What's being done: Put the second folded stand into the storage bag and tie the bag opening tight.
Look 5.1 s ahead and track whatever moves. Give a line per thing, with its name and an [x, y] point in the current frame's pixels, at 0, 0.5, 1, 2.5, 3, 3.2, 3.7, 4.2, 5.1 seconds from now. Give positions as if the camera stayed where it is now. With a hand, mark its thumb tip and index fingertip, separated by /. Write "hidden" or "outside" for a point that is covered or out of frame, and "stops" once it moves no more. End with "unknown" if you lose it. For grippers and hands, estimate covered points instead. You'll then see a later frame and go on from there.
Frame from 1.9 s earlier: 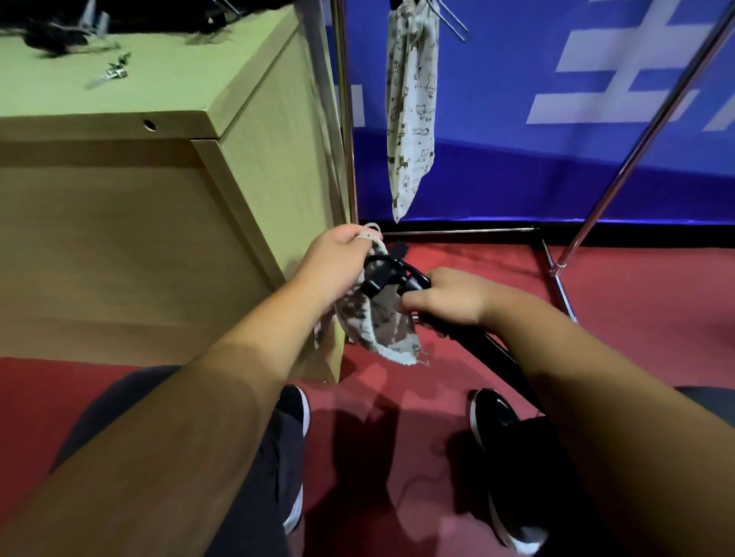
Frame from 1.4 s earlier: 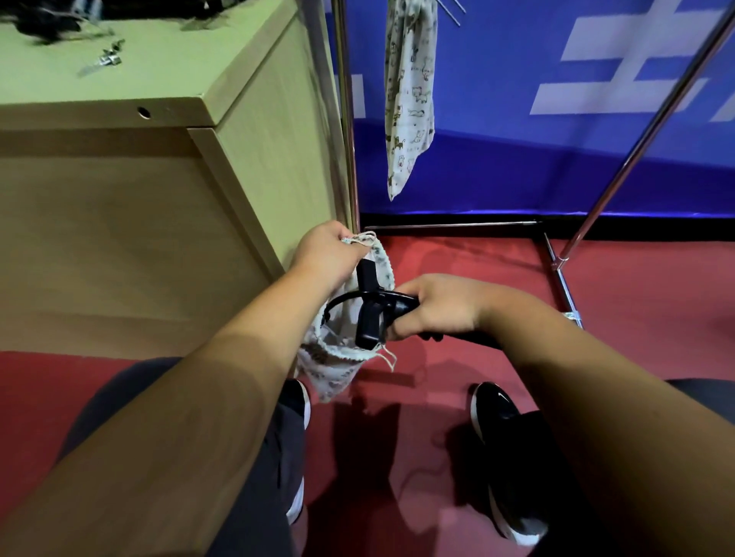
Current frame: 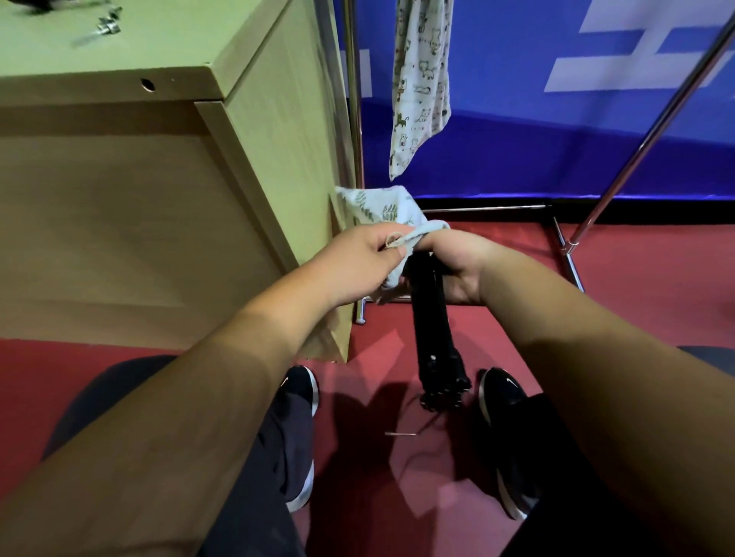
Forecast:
black folded stand with T-handle: [430, 310] [408, 278] [393, 231] hidden hidden hidden [390, 243] [416, 279] [406, 232]
white leaf-print drawstring bag: [385, 218] [397, 314] [403, 300] hidden [395, 289] [380, 298] [392, 305] [417, 314] [419, 290]
left hand: [406, 248]/[425, 243] [397, 274]/[421, 249] [398, 248]/[389, 236] unknown
right hand: [408, 260]/[388, 257] [419, 259]/[406, 259] [420, 270]/[437, 282] unknown

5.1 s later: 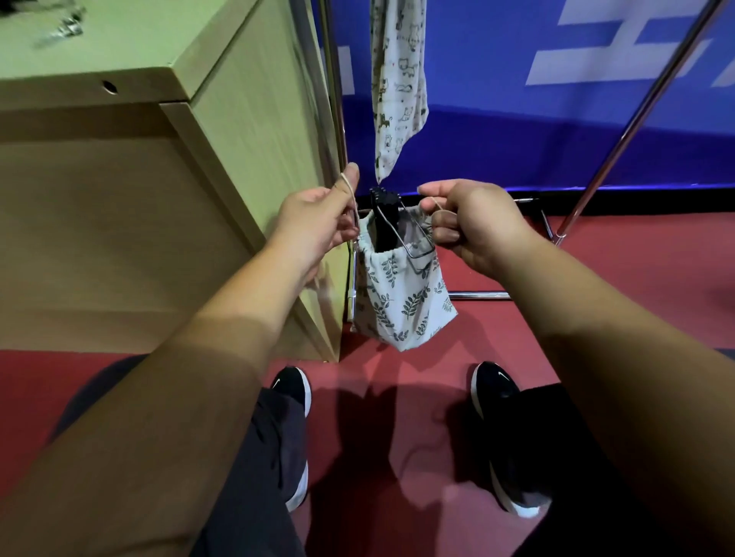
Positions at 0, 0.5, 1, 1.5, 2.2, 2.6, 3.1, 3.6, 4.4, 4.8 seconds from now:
black folded stand with T-handle: [387, 230] [383, 226] [390, 237] [396, 236] [402, 260] [396, 253] [406, 291] [413, 299] [398, 289] [406, 280]
white leaf-print drawstring bag: [402, 287] [387, 287] [402, 301] [389, 282] [408, 324] [402, 319] [405, 343] [422, 358] [414, 349] [416, 325]
left hand: [356, 167]/[354, 206] [346, 145]/[369, 191] [357, 155]/[365, 192] [334, 154]/[338, 188] [390, 163]/[357, 231] [391, 191]/[339, 242] [420, 201]/[395, 245] [402, 154]/[377, 232] [385, 174]/[376, 235] [411, 200]/[402, 217]
right hand: [447, 213]/[421, 197] [424, 166]/[420, 194] [452, 150]/[425, 169] [509, 181]/[487, 182] [458, 160]/[464, 183] [470, 160]/[496, 190] [441, 168]/[461, 212] [419, 174]/[453, 207] [448, 159]/[467, 196] [411, 184]/[416, 213]

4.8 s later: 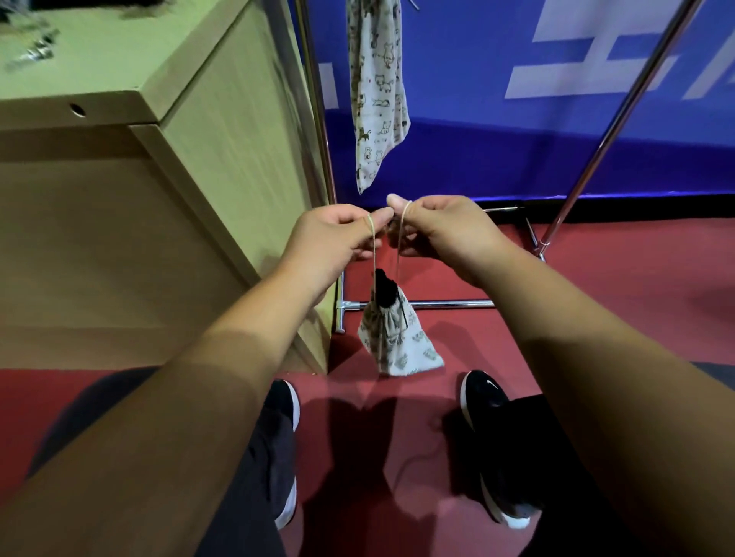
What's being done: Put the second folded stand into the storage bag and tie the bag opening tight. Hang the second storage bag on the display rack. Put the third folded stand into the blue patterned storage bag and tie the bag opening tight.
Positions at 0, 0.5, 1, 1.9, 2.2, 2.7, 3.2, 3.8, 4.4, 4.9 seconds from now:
black folded stand with T-handle: [386, 294] [391, 292] [418, 305] [476, 125] [514, 4] outside outside outside outside outside
white leaf-print drawstring bag: [397, 338] [394, 328] [411, 363] [451, 228] [480, 157] [463, 40] [415, 118] [427, 129] stops
left hand: [388, 214]/[380, 231] [399, 225]/[398, 220] [406, 248]/[420, 208] outside outside outside outside outside outside outside
right hand: [387, 198]/[395, 227] [392, 205]/[392, 224] [417, 209]/[403, 195] outside outside outside outside outside outside outside

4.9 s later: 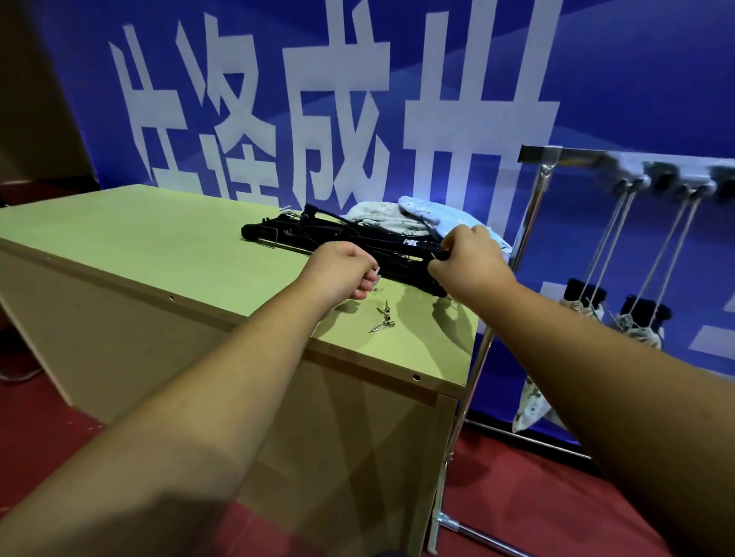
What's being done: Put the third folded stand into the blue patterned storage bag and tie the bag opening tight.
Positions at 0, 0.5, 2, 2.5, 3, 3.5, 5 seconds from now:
blue patterned drawstring bag: [454, 221] [447, 220] [516, 280] [534, 302] [523, 327] [530, 347] [378, 436]
left hand: [364, 267]/[372, 272] [383, 249]/[399, 248] [560, 148]/[571, 156] [483, 172]/[517, 227] [552, 399]/[545, 311] [517, 338]/[556, 310] [371, 362]/[326, 381]
right hand: [434, 263]/[444, 249] [471, 246]/[468, 257] [607, 148]/[589, 109] [618, 289]/[580, 293] [633, 310]/[661, 297] [606, 361]/[605, 349] [457, 402]/[478, 418]

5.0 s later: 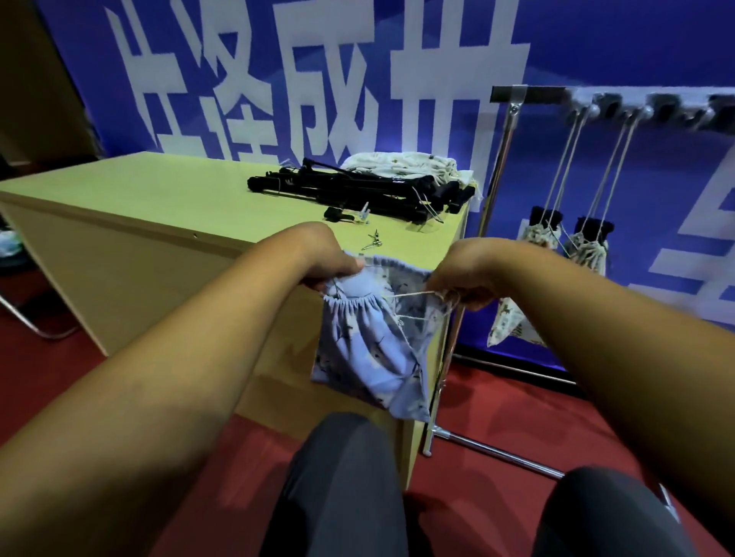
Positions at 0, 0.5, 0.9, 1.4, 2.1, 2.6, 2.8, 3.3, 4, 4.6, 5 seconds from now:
blue patterned drawstring bag: [373, 339] [348, 356] [356, 354] [361, 357] [379, 350] [445, 346] [456, 353] [466, 391] [456, 503] [448, 519] [447, 507]
left hand: [361, 260]/[327, 274] [355, 264]/[325, 268] [360, 268]/[335, 268] [365, 271]/[346, 278] [418, 259]/[418, 261] [481, 268]/[478, 279] [479, 270]/[473, 285] [481, 331]/[468, 345] [453, 449]/[438, 451] [443, 442]/[441, 439] [456, 415]/[461, 428]
right hand: [430, 291]/[444, 298] [381, 249]/[387, 239] [373, 241]/[383, 236] [377, 240]/[382, 246] [437, 279]/[438, 290] [501, 320]/[490, 315] [530, 319]/[509, 326] [534, 347]/[524, 360] [509, 457]/[514, 474] [498, 446]/[497, 456] [489, 429]/[485, 438]

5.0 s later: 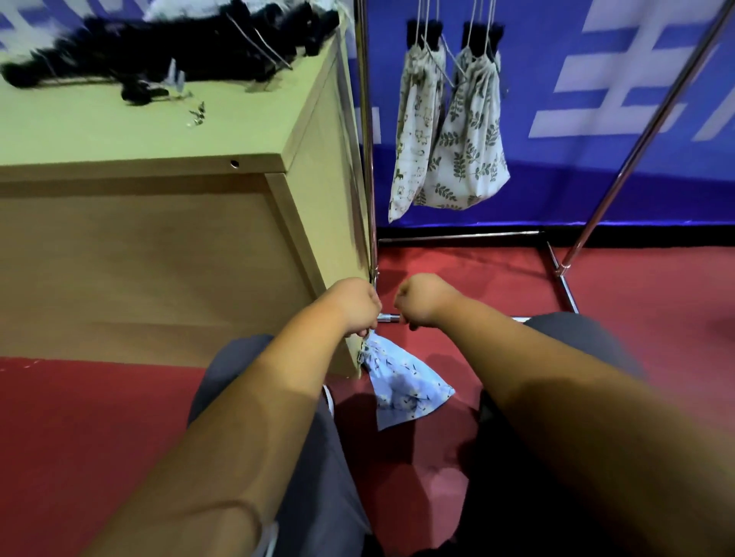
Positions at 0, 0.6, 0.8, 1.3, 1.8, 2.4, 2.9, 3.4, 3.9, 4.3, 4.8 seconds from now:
black folded stand with T-handle: [155, 60] [155, 60] [155, 60] [155, 60] [137, 50] [119, 52] [64, 30] outside outside outside [444, 33]
left hand: [369, 307]/[377, 318] [307, 83]/[326, 101] [223, 39]/[247, 53] [150, 76]/[158, 73] [163, 77]/[158, 71] [110, 27]/[140, 43] [64, 6]/[73, 23] outside outside [365, 14]/outside outside
right hand: [407, 308]/[405, 318] [368, 87]/[350, 103] [341, 47]/[324, 67] [244, 4]/[237, 5] [212, 36]/[226, 17] [160, 30]/[176, 46] [107, 21]/[120, 26] outside outside outside outside

